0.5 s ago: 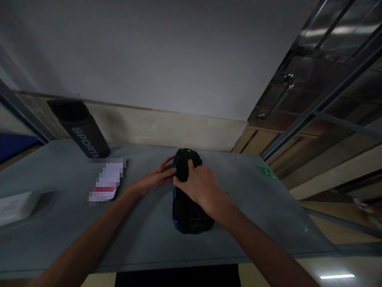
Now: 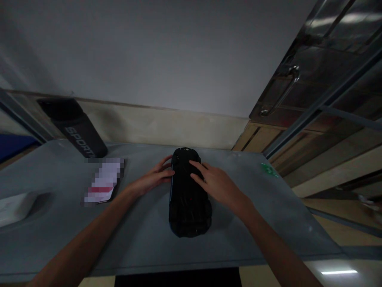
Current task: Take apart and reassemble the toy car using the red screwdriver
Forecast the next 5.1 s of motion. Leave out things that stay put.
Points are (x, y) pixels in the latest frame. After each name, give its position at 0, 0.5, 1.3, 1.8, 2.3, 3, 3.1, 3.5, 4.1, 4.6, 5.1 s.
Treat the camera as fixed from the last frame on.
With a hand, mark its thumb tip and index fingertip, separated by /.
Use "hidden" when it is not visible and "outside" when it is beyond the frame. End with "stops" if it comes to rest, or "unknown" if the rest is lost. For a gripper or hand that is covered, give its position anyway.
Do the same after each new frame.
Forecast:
right hand: (191, 174)/(189, 162) (212, 184)/(213, 186) (204, 187)/(203, 188) (203, 189)/(201, 189) (203, 188)/(201, 188) (201, 177)/(199, 181) (200, 178)/(199, 182) (200, 179)/(201, 179) (227, 183)/(226, 185) (228, 192)/(226, 195) (206, 183)/(206, 185)

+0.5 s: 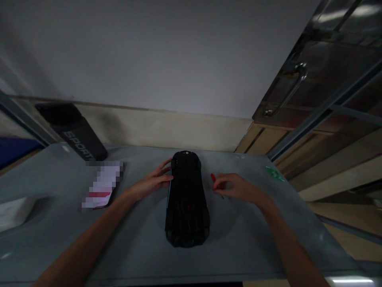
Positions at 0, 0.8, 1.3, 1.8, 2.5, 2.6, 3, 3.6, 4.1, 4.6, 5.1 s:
right hand: (213, 190)/(214, 192) (204, 192)/(204, 194) (204, 194)/(201, 194) (204, 193)/(201, 194) (201, 183)/(199, 187) (200, 184)/(199, 187) (200, 185)/(201, 185) (229, 189)/(227, 191) (230, 198)/(228, 202) (206, 189)/(206, 192) (171, 186)/(170, 186)

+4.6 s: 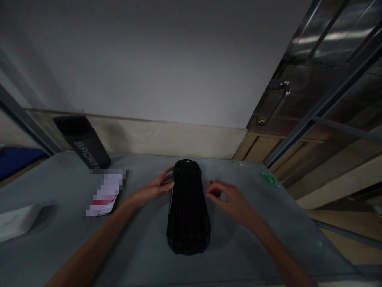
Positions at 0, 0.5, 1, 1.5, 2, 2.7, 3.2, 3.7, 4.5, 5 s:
red screwdriver: (213, 184) (213, 184) (213, 184) (216, 190) (215, 177) (211, 180) (210, 183) (209, 183) (211, 184) (210, 180)
left hand: (175, 183)/(177, 167) (175, 186)/(178, 167) (175, 186)/(177, 168) (175, 191)/(178, 167) stops
right hand: (207, 194)/(207, 197) (174, 192)/(173, 192) (173, 193)/(171, 192) (211, 177)/(208, 176) (213, 174)/(212, 171) (213, 179)/(214, 174) (212, 182)/(211, 178) (211, 183)/(210, 179) (210, 181)/(206, 182) (210, 180)/(201, 174)

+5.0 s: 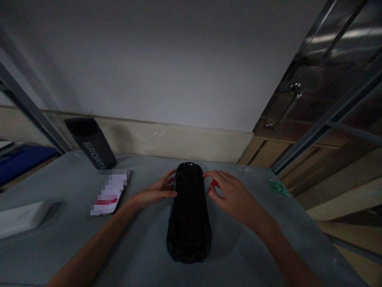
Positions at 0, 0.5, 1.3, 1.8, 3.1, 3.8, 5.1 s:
red screwdriver: (212, 185) (204, 184) (206, 188) (209, 190) (190, 175) (173, 187) hidden
left hand: (176, 195)/(180, 169) (177, 195)/(180, 169) (177, 193)/(179, 169) (177, 193)/(180, 169) (177, 193)/(180, 170) (178, 193)/(182, 178) (175, 193)/(182, 181)
right hand: (212, 185)/(203, 178) (206, 182)/(201, 182) (204, 181)/(203, 184) (204, 182)/(206, 187) (183, 177)/(187, 179) (170, 184)/(172, 183) (169, 184)/(170, 182)

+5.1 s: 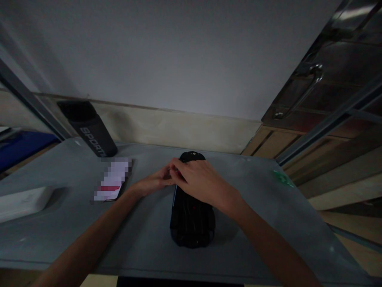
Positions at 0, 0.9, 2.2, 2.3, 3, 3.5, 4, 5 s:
red screwdriver: hidden hidden hidden (180, 165) (218, 182) (216, 183) stops
left hand: (178, 182)/(184, 170) (178, 182)/(186, 167) (179, 182)/(184, 165) (179, 181)/(183, 162) (173, 160)/(171, 162) (174, 161)/(175, 168) (172, 161)/(175, 170) (165, 173)/(169, 173)
right hand: (171, 172)/(172, 170) (171, 172)/(170, 171) (172, 167)/(173, 166) (174, 163)/(174, 163) (217, 174)/(213, 175) (212, 177)/(208, 175) stops

